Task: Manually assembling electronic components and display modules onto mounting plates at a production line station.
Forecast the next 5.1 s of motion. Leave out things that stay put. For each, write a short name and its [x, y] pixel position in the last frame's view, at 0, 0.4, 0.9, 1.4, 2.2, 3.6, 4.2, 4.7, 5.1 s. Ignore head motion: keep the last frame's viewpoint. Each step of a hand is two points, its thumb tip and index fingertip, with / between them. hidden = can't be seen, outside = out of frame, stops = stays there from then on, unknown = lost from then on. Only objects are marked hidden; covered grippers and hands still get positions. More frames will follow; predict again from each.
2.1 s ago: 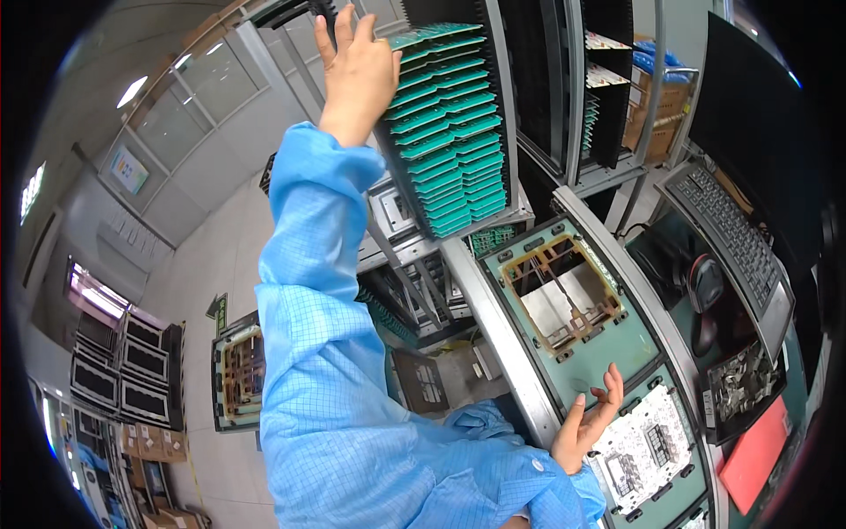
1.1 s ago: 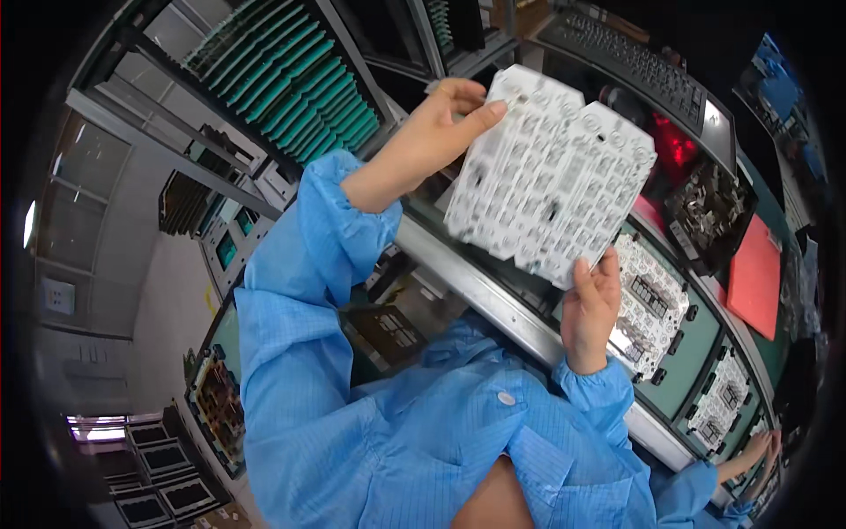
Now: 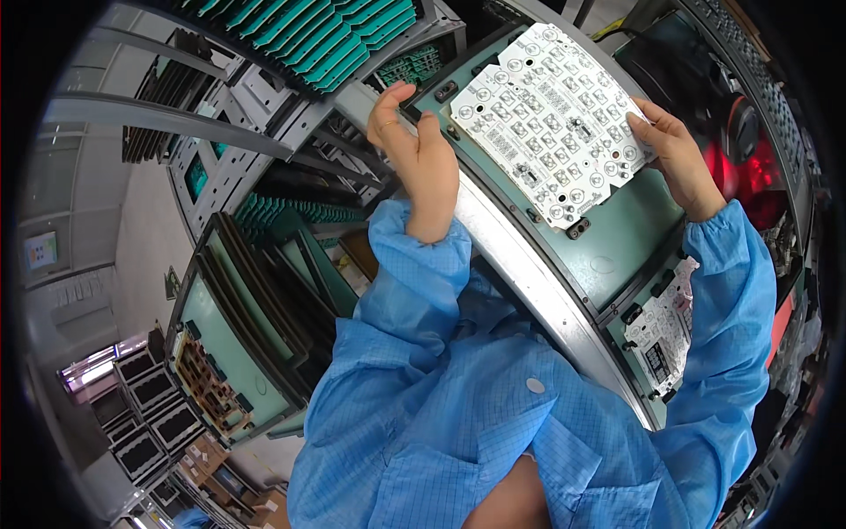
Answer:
white circuit board: [550, 124] [540, 133] [549, 130] [551, 115] [550, 130] [553, 145] stops
left hand: [427, 117]/[410, 93] [446, 118]/[445, 97] [523, 139]/[511, 103] [527, 21]/[533, 6] outside [585, 172]/[584, 103] [587, 173]/[567, 98] [585, 173]/[568, 100] [582, 154]/[567, 90]
right hand: [629, 117]/[614, 105] [625, 127]/[618, 101] [616, 153]/[606, 117] [640, 183]/[626, 119] [618, 185]/[612, 139] [658, 158]/[635, 126] [660, 140]/[630, 119] [592, 80]/[555, 57] [614, 90]/[580, 67]

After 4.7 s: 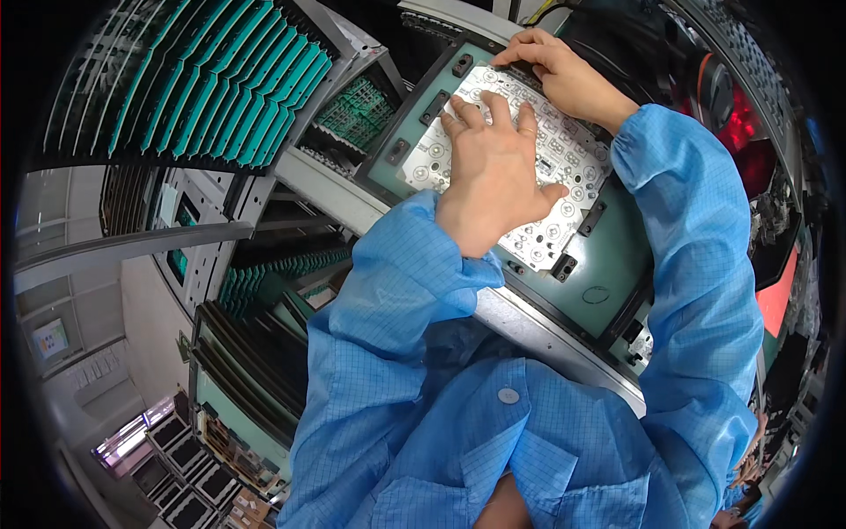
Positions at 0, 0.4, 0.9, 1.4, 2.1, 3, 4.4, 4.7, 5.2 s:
small black swivel clamp: hidden hidden [411, 199] [415, 199] [435, 204] stops
small black swivel clamp: [514, 267] [514, 267] [514, 267] [514, 267] [520, 269] [534, 274] hidden hidden hidden
tangled bunch of metal springs: hidden hidden hidden hidden hidden hidden [648, 241] [648, 251] [647, 260]
small cluster of metal springs: hidden hidden hidden hidden hidden hidden [657, 319] [623, 312] [623, 312]
left hand: [553, 184]/[519, 107] [545, 165]/[516, 96] [423, 203]/[418, 185] [446, 189]/[431, 183] [526, 266]/[523, 258] [511, 268]/[518, 253] [647, 250]/[647, 235] [645, 254]/[647, 238] [646, 255]/[647, 243]
right hand: [543, 74]/[496, 58] [567, 84]/[523, 68] [555, 216]/[517, 210] [543, 211]/[520, 208] [539, 238]/[522, 223] [762, 218]/[764, 186] [662, 286]/[673, 243] [641, 281]/[654, 248] [646, 276]/[660, 253]

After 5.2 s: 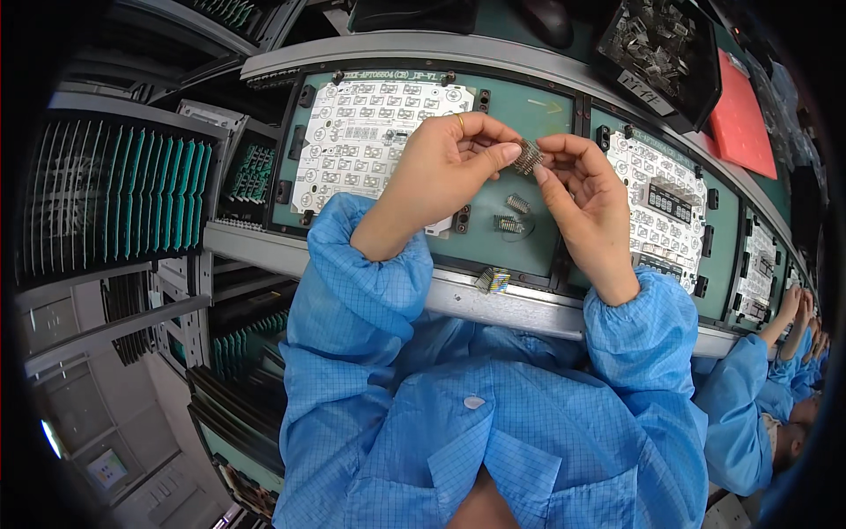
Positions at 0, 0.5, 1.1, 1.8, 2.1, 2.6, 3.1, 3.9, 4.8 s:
tangled bunch of metal springs: [526, 159] [533, 147] [548, 144] [533, 156] [515, 151] hidden hidden hidden hidden
left hand: [516, 154]/[519, 143] [513, 141]/[512, 136] [509, 148]/[504, 139] [512, 151]/[503, 134] [516, 167]/[511, 147] [510, 172]/[505, 150] [490, 190]/[511, 163] [485, 215]/[505, 196] [492, 205]/[498, 190]
right hand: [536, 176]/[537, 144] [544, 168]/[551, 131] [558, 154]/[565, 116] [547, 168]/[549, 129] [529, 168]/[533, 123] [538, 166]/[545, 121] [541, 217]/[539, 186] [530, 241]/[528, 212] [538, 231]/[539, 209]

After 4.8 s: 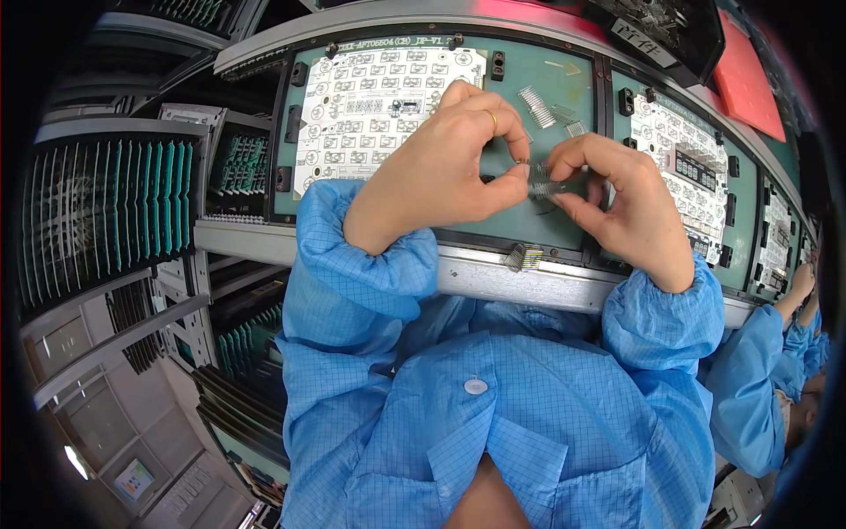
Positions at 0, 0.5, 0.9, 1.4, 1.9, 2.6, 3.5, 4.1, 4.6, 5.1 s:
metal coil spring: hidden hidden [552, 169] [551, 171] [536, 166] [531, 147] [525, 143] [533, 131] [541, 131] [570, 112]
metal coil spring: hidden hidden hidden hidden hidden hidden hidden hidden [522, 144] [437, 101]
small cluster of metal springs: [539, 180] [540, 154] hidden hidden hidden hidden hidden hidden hidden hidden
left hand: [511, 173]/[517, 157] [514, 163]/[519, 150] [512, 189]/[506, 173] [512, 171]/[522, 150] [528, 182]/[536, 155] [527, 166]/[539, 148] [529, 176]/[538, 166] [526, 153]/[533, 144] [526, 166]/[523, 158] [415, 99]/[411, 82]
right hand: [562, 202]/[564, 177] [562, 174]/[566, 142] [579, 191]/[580, 161] [580, 174]/[573, 159] [566, 169]/[564, 160] [564, 159]/[553, 141] [560, 147]/[559, 131] [553, 138]/[549, 104] [549, 132]/[538, 97] [582, 109]/[559, 82]

